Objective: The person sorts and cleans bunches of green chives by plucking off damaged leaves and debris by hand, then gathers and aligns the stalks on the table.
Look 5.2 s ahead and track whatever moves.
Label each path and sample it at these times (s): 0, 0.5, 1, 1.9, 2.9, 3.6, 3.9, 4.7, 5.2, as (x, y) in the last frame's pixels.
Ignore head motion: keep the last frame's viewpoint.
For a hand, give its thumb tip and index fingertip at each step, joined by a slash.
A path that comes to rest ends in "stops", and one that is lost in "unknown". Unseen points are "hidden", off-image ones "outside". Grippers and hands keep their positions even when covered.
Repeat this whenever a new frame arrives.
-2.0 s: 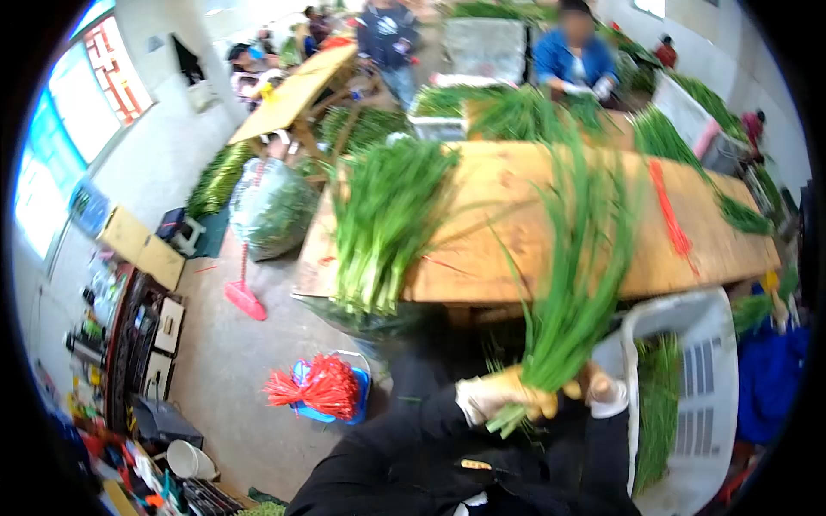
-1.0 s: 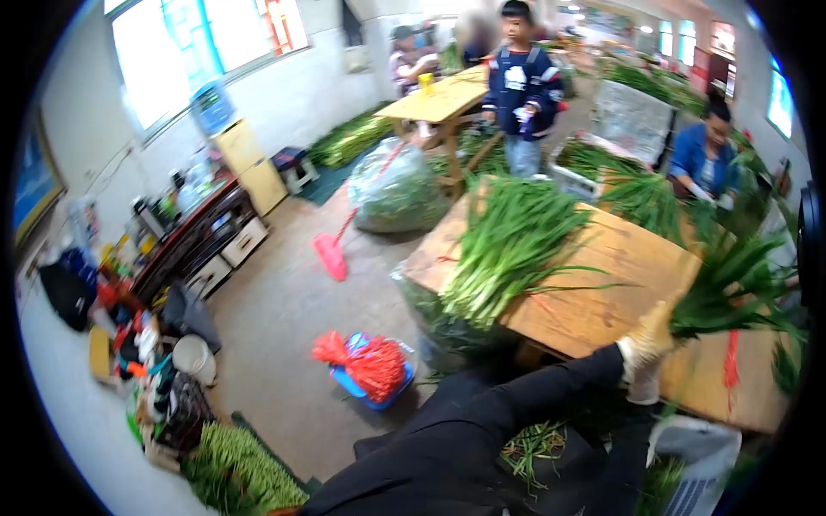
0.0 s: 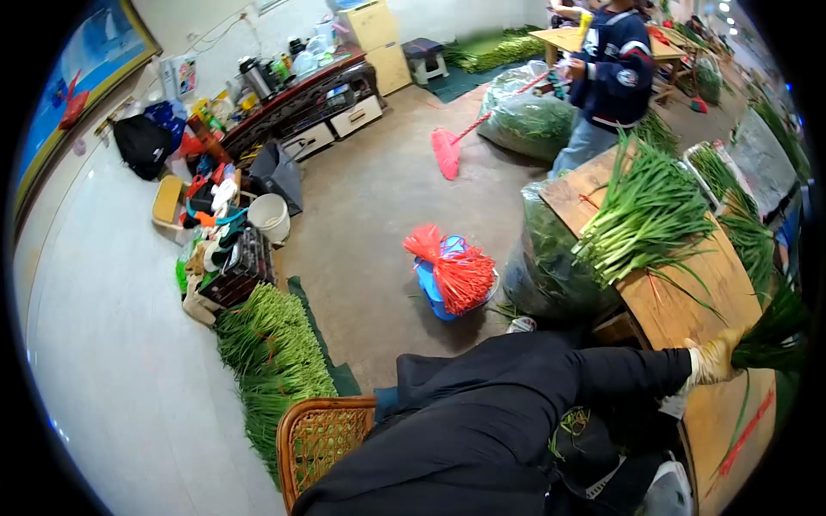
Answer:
small bunch of cleaned chives: (768, 342) (712, 382) (709, 387) (708, 380) (689, 316) (694, 295) (703, 300) (719, 274) (706, 289)
left hand: (743, 361)/(755, 331) (732, 378)/(742, 342) (672, 425)/(676, 411) (672, 427)/(680, 393) (646, 207)/(643, 162) unknown
right hand: (682, 378)/(683, 371) (664, 401)/(659, 388) (636, 424)/(627, 429) (651, 401)/(643, 387) (677, 312)/(674, 301) (680, 293)/(675, 290) (694, 301)/(688, 289) (709, 273)/(705, 261) (702, 281)/(697, 270)

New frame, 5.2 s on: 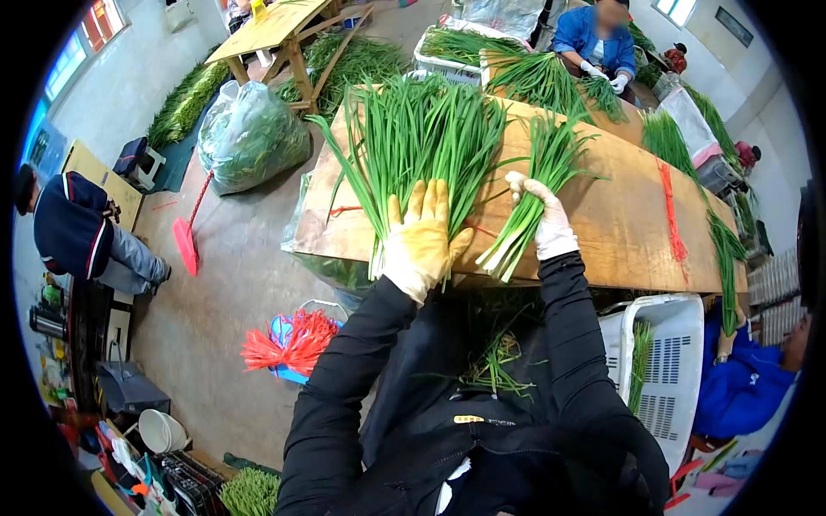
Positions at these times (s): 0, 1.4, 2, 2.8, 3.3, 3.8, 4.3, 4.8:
small bunch of cleaned chives: (539, 187) (467, 149) hidden hidden hidden hidden hidden hidden
single chive stalk: hidden hidden hidden (455, 60) (488, 7) (702, 67) (653, 366) (530, 57)
left hand: (466, 227)/(438, 182) (464, 233)/(451, 173) (466, 234)/(453, 171) (466, 235)/(456, 173) (463, 235)/(451, 173) (560, 214)/(574, 221) (600, 239)/(609, 231) (527, 117)/(528, 97)
right hand: (529, 185)/(513, 176) (443, 156)/(439, 147) (423, 122)/(441, 117) (445, 59)/(446, 70) outside unknown

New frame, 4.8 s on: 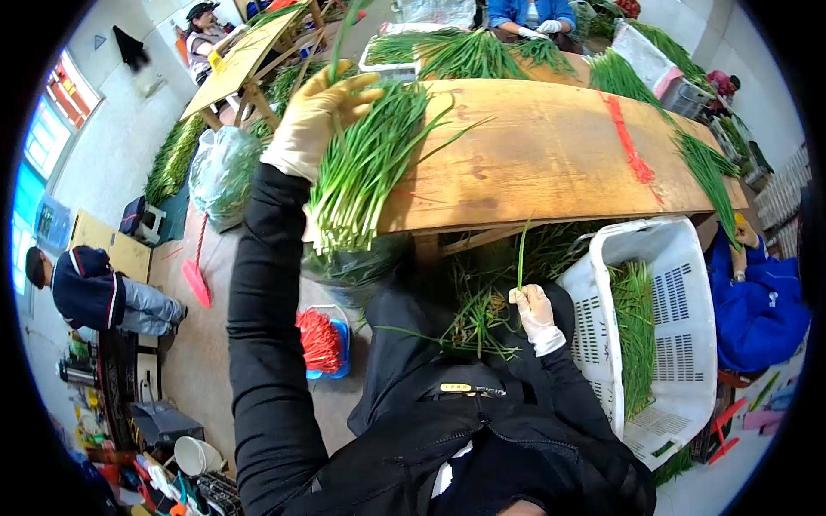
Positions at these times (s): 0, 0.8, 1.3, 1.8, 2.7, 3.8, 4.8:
large pile of cleaned chives: (368, 165) (364, 162) (358, 168) (359, 163) (350, 160) (345, 168) (345, 168)
left hand: (350, 86)/(358, 71) (369, 188)/(363, 175) (328, 180)/(308, 161) (355, 190)/(324, 159) (395, 212)/(402, 184) (278, 195)/(270, 191) (292, 160)/(288, 153)
right hand: (515, 294)/(514, 296) (387, 165)/(408, 165) (375, 177)/(412, 154) (373, 173)/(401, 156) (422, 200)/(424, 193) (417, 183)/(408, 170) (412, 153)/(412, 141)

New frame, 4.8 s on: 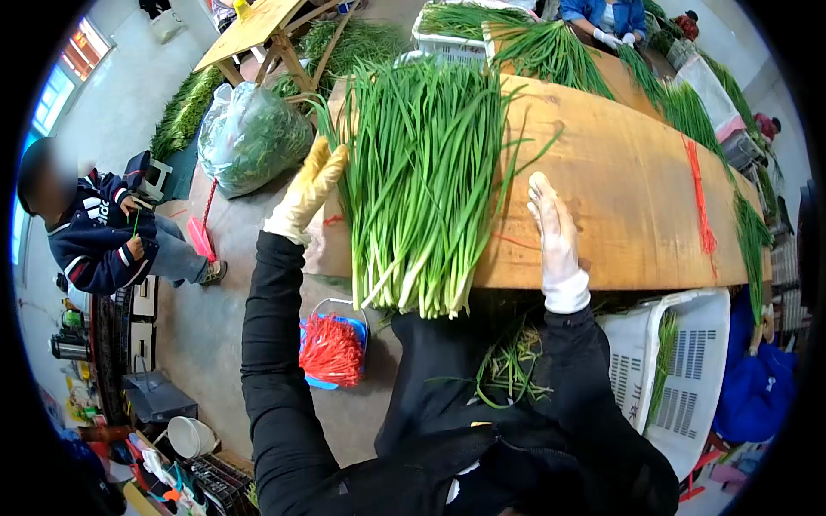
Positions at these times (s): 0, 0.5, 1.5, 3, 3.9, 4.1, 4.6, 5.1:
large pile of cleaned chives: (419, 187) (424, 183) (432, 161) stops
bunch of chives with yellowed leaves: hidden hidden hidden (671, 379) (651, 373) (649, 374) (661, 379) (662, 384)
left hand: (339, 157)/(330, 141) (415, 183)/(363, 142) (551, 312)/(569, 261) (663, 365)/(658, 365) stops
right hand: (529, 203)/(522, 176) (435, 188)/(481, 158) (691, 426)/(694, 417) (598, 346)/(619, 334) (604, 340)/(607, 330) (603, 336)/(603, 329) (615, 380)/(617, 357) (622, 384)/(627, 370)

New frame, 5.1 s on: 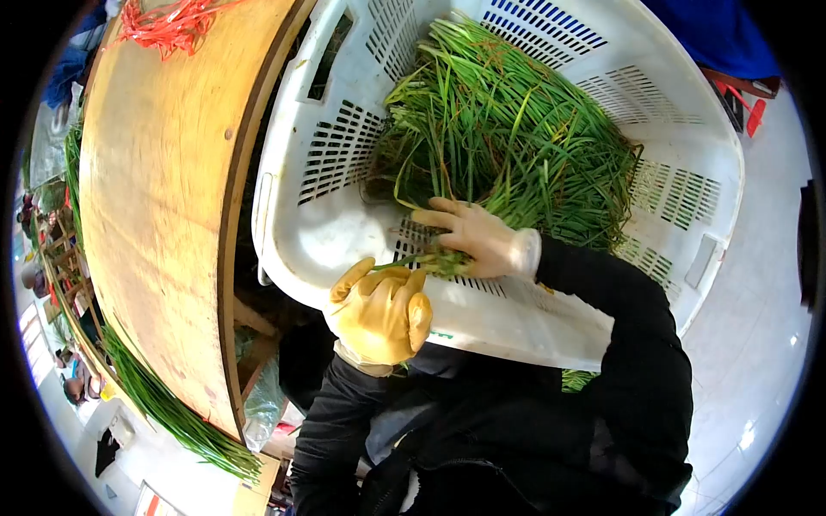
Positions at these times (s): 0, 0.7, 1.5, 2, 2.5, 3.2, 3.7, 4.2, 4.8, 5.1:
bunch of chives with yellowed leaves: (497, 252) (634, 312) hidden outside (191, 450) (188, 428) (188, 396) (182, 375) (184, 389) (189, 386)
left hand: (419, 290)/(417, 278) (421, 298)/(418, 295) unknown
right hand: (457, 266)/(439, 244) (645, 280)/(655, 239) unknown

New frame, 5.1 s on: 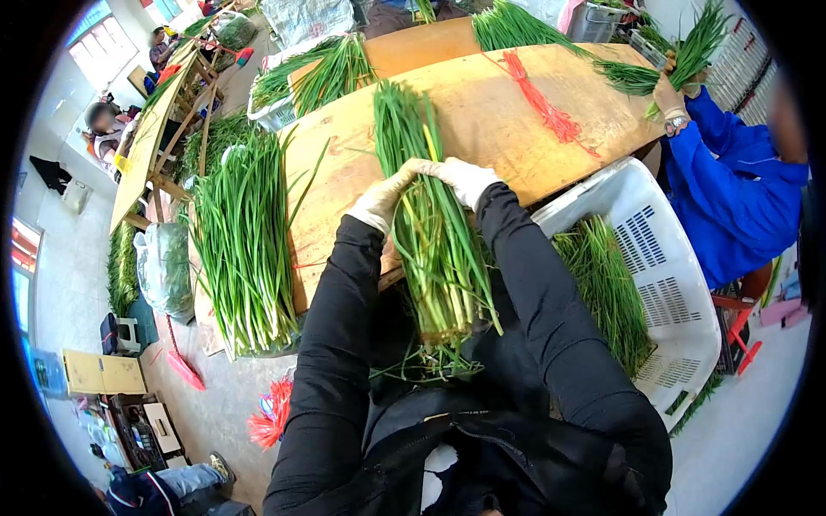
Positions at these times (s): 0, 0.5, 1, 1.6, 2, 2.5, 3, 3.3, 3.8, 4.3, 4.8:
bunch of chives with yellowed leaves: (426, 219) (465, 102) (406, 95) (372, 86) (444, 136) (615, 348) (577, 432) (605, 425) (575, 382) (637, 338) (556, 388)
left hand: (410, 166)/(418, 166) outside outside outside (409, 142)/(398, 73) (372, 324)/(386, 342) (438, 329)/(449, 323) (402, 329)/(417, 316) (407, 317)/(412, 313) (444, 350)/(474, 330) (501, 348)/(470, 306)
right hand: (420, 167)/(437, 172) outside (354, 37)/outside outside outside unknown

